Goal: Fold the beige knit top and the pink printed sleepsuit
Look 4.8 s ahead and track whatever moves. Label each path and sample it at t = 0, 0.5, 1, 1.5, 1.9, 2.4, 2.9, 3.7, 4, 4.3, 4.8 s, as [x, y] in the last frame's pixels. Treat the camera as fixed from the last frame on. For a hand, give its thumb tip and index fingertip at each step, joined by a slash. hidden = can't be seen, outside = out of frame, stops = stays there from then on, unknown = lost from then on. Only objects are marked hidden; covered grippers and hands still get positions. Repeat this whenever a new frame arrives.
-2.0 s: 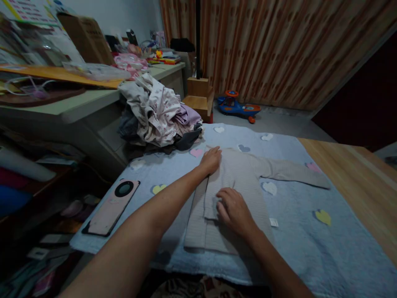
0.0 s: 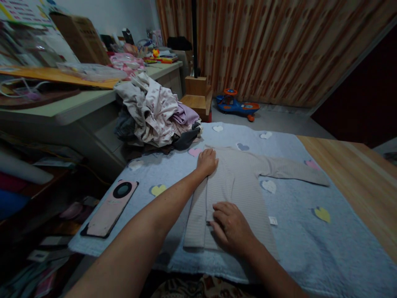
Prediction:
left hand: [217, 159]/[216, 154] [221, 165]/[222, 158] [217, 160]/[218, 152] [218, 160]/[218, 153] [223, 174]/[225, 165] [223, 174]/[224, 164] [223, 173]/[224, 163] [220, 159]/[217, 150] stops
right hand: [214, 221]/[213, 221] [224, 181]/[223, 168] [214, 188]/[220, 174] [210, 222]/[211, 199] [223, 190]/[223, 175] [225, 187]/[226, 175] [223, 184]/[229, 171] [218, 187]/[219, 171] [216, 186]/[226, 172] [219, 181]/[227, 169] [217, 179]/[225, 166]

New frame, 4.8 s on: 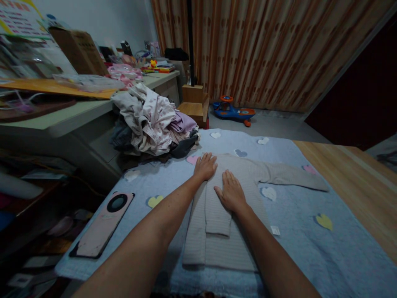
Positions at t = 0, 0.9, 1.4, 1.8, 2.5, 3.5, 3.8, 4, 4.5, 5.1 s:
left hand: [216, 164]/[216, 158] [216, 164]/[216, 157] [215, 169]/[213, 162] [215, 166]/[211, 157] [218, 171]/[217, 163] [221, 190]/[220, 176] stops
right hand: [216, 187]/[224, 173] [204, 235]/[201, 211] [204, 245]/[199, 220] [205, 245]/[199, 220] [206, 245]/[204, 214] [228, 193]/[227, 180] [244, 187]/[243, 180] [267, 184]/[264, 178] [289, 186]/[288, 181] [297, 184]/[291, 181]

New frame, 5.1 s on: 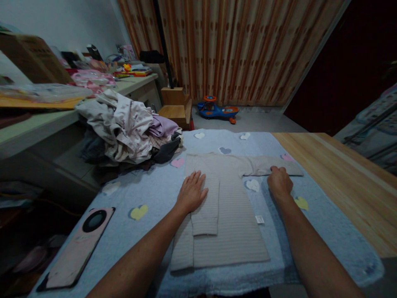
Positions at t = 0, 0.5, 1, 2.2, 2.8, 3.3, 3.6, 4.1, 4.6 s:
beige knit top: [219, 201] [219, 201] [218, 201] [215, 203] [209, 204] [208, 203] [208, 203] stops
left hand: [206, 189]/[205, 176] [206, 189]/[205, 176] [206, 189]/[204, 175] [213, 160]/[213, 149] [193, 170]/[193, 162] [186, 173]/[186, 164] [186, 170]/[186, 160] [179, 170]/[177, 160] [178, 171]/[172, 158]
right hand: [276, 173]/[271, 171] [270, 168]/[269, 166] [220, 185]/[215, 180] [246, 224]/[243, 205] [242, 236]/[230, 216] [239, 258]/[228, 223] [248, 248]/[238, 243] [233, 251]/[227, 246] [240, 248]/[231, 241]

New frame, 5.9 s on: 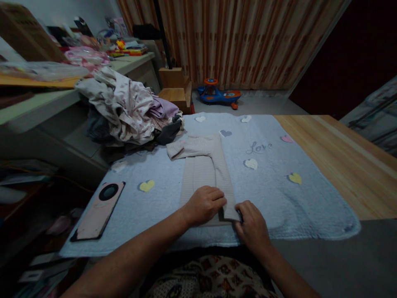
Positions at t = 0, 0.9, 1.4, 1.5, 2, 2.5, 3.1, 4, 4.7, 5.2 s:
left hand: [222, 204]/[224, 205] [218, 206]/[222, 206] [216, 198]/[219, 193] [217, 198]/[222, 194] [221, 202]/[222, 201] [217, 228]/[233, 218] [216, 210]/[224, 209] [173, 152]/[173, 145] [163, 147]/[158, 143] [177, 153]/[173, 147]
right hand: [241, 219]/[235, 213] [236, 211]/[232, 216] [227, 208]/[224, 189] [230, 200]/[224, 188] [225, 188]/[219, 177] [214, 175]/[212, 163] [212, 164]/[212, 155] [209, 150]/[212, 144] [207, 148]/[209, 140] [205, 147]/[207, 139]

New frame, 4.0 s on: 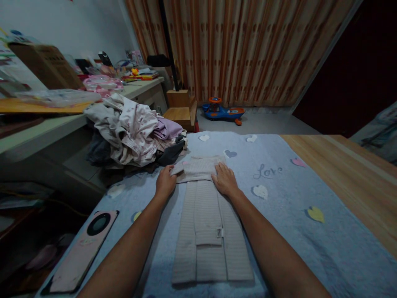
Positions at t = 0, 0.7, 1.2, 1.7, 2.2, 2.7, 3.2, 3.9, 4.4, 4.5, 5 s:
left hand: [175, 175]/[175, 167] [164, 172]/[159, 167] [177, 183]/[174, 175] [189, 221]/[197, 215] [189, 222]/[200, 216] [198, 233]/[209, 229] [199, 240]/[209, 238] [197, 235]/[206, 236] [202, 229]/[205, 233] [203, 229]/[205, 234] [192, 225]/[205, 217]
right hand: [213, 174]/[216, 166] [211, 171]/[213, 162] [209, 169]/[210, 160] [211, 167]/[212, 160] [216, 167]/[214, 159] [217, 166]/[215, 158] [218, 164]/[215, 158] [217, 169]/[213, 163] [215, 163]/[210, 158] [215, 162]/[210, 157] [217, 165]/[213, 160]

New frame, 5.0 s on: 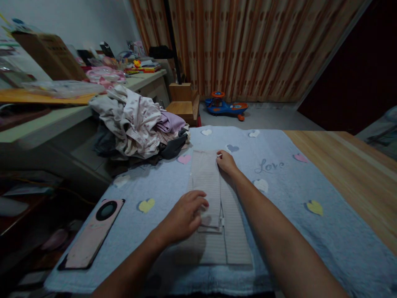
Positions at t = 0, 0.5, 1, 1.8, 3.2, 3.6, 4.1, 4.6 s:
left hand: [194, 214]/[207, 206] [198, 180]/[197, 171] [199, 173]/[199, 167] [202, 177]/[201, 164] [217, 186]/[209, 170] [216, 186]/[206, 169] [218, 186]/[208, 170] [222, 190]/[210, 170]
right hand: [219, 159]/[216, 154] [218, 162]/[216, 154] [218, 162]/[217, 156] [217, 163]/[216, 157] [207, 164]/[208, 155] [204, 165]/[203, 158] [204, 163]/[204, 155] [209, 160]/[213, 153]

